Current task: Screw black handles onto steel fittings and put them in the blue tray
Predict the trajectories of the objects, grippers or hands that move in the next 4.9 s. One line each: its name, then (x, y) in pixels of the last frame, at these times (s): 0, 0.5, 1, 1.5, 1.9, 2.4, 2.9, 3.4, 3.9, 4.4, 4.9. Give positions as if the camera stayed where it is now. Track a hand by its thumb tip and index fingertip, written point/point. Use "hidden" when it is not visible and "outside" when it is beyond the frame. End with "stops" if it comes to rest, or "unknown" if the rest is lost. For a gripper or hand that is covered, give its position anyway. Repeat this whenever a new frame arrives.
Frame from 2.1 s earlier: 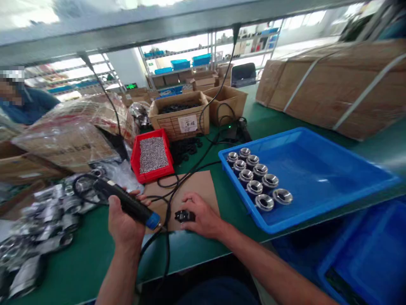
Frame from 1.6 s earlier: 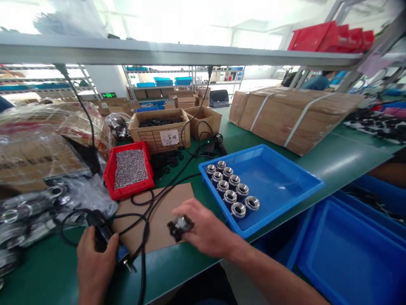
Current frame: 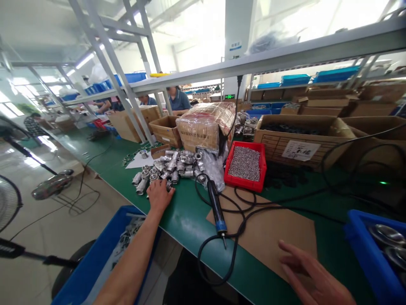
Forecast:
steel fitting: hidden hidden (200, 212) (277, 247) (275, 241) (281, 241) (284, 245) (276, 254) (273, 248) stops
black butterfly handle: hidden hidden hidden hidden hidden hidden (273, 212) (275, 243) stops
left hand: (173, 188)/(167, 180) (159, 193)/(157, 185) (198, 205)/(203, 201) (266, 217)/(269, 211) (294, 189)/(301, 176) (300, 190)/(297, 186) (277, 214)/(275, 207) (274, 241)/(277, 240) (274, 255)/(272, 233) (272, 253)/(273, 240) (273, 255)/(273, 240)
right hand: (288, 269)/(281, 246) (277, 261)/(271, 245) (253, 249)/(251, 224) (272, 257)/(271, 231) (265, 250)/(277, 234) (274, 245)/(275, 227) (280, 257)/(277, 225) (268, 268)/(271, 231) (268, 264)/(272, 233) (268, 267)/(271, 233) (253, 177)/(252, 172)

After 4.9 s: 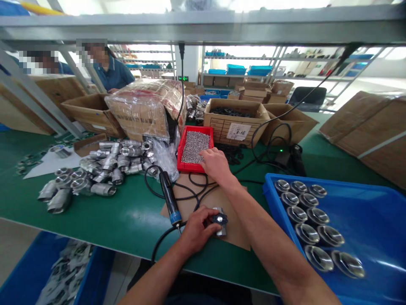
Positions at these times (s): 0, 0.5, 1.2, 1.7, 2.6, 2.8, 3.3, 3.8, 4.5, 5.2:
right hand: (202, 161)/(201, 156) (200, 147)/(201, 150) (206, 149)/(203, 149) (228, 208)/(223, 204) (220, 192)/(220, 182) (201, 162)/(199, 156) (196, 148)/(199, 150) (219, 184)/(215, 182) (219, 215)/(221, 212) (206, 173)/(205, 168)

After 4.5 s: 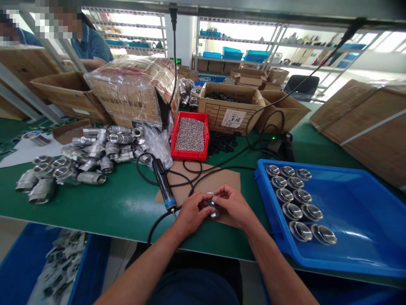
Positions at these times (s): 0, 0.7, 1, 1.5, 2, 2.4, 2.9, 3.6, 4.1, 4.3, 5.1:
black and blue electric screwdriver: (164, 184) (164, 184) (164, 184) (164, 184) (164, 184) (164, 184) (164, 184) (164, 184) (165, 184) (161, 180) (209, 171)
black butterfly handle: (212, 203) (213, 202) (213, 202) (214, 202) (214, 203) hidden hidden (216, 202) (217, 202) (217, 202) (220, 201)
left hand: (213, 209)/(214, 197) (214, 209)/(214, 197) (212, 209)/(213, 197) (212, 211)/(214, 199) (212, 209)/(213, 198) (212, 208)/(214, 200) (213, 208)/(214, 200) (213, 208)/(217, 199) (172, 180)/(157, 170) (167, 177)/(165, 173) (204, 184)/(220, 173)
right hand: (213, 198)/(215, 196) (201, 159)/(199, 154) (186, 140)/(189, 138) (186, 133)/(189, 133) (208, 172)/(205, 171) (210, 204)/(209, 204) (209, 199)/(211, 196) (215, 209)/(211, 195) stops

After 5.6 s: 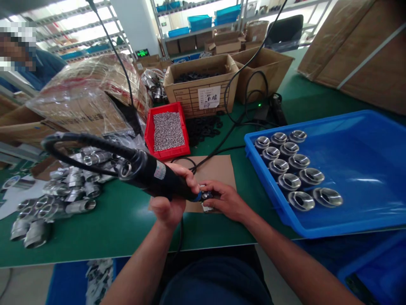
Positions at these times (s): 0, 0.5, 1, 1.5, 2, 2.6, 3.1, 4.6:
black and blue electric screwdriver: (162, 180) (163, 184) (167, 173) (167, 175) (171, 176) (166, 177) (164, 179) (173, 174)
left hand: (150, 208)/(185, 174) (161, 215)/(189, 178) (151, 196)/(188, 168) (163, 201)/(192, 171) (154, 198)/(193, 172) (144, 201)/(189, 171) (150, 211)/(189, 175) (171, 199)/(189, 169)

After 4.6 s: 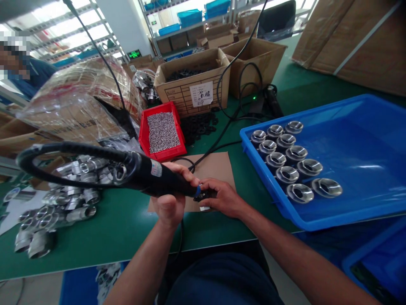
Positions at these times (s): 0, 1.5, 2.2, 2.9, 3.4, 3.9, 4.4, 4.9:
black and blue electric screwdriver: (161, 177) (139, 183) (141, 191) (156, 185) (163, 183) (163, 186) (155, 185) (159, 186)
left hand: (158, 203)/(179, 170) (134, 207)/(165, 169) (131, 219)/(165, 179) (146, 208)/(176, 175) (174, 205)/(184, 172) (202, 189)/(180, 169) (163, 210)/(179, 173) (181, 203)/(182, 174)

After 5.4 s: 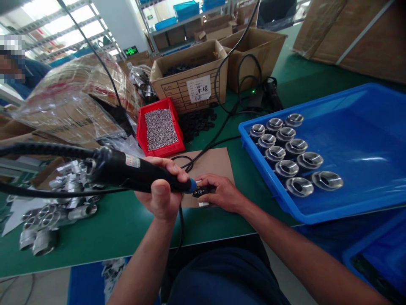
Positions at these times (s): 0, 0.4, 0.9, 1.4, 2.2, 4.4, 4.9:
black and blue electric screwdriver: (142, 174) (140, 174) (135, 174) (145, 170) (137, 183) hidden (157, 187)
steel fitting: (203, 193) (202, 192) (203, 192) (203, 192) (201, 193) (315, 127) hidden
black butterfly handle: (204, 190) (203, 188) (204, 189) (204, 189) (203, 190) (306, 134) hidden
left hand: (155, 184)/(165, 162) (156, 187)/(164, 164) (149, 189)/(163, 161) (164, 185)/(170, 162) (156, 197)/(161, 172) unknown
right hand: (199, 200)/(196, 186) (199, 200)/(196, 186) (199, 200)/(196, 187) (199, 200)/(196, 187) (198, 200)/(196, 187) (313, 137)/(310, 118) unknown

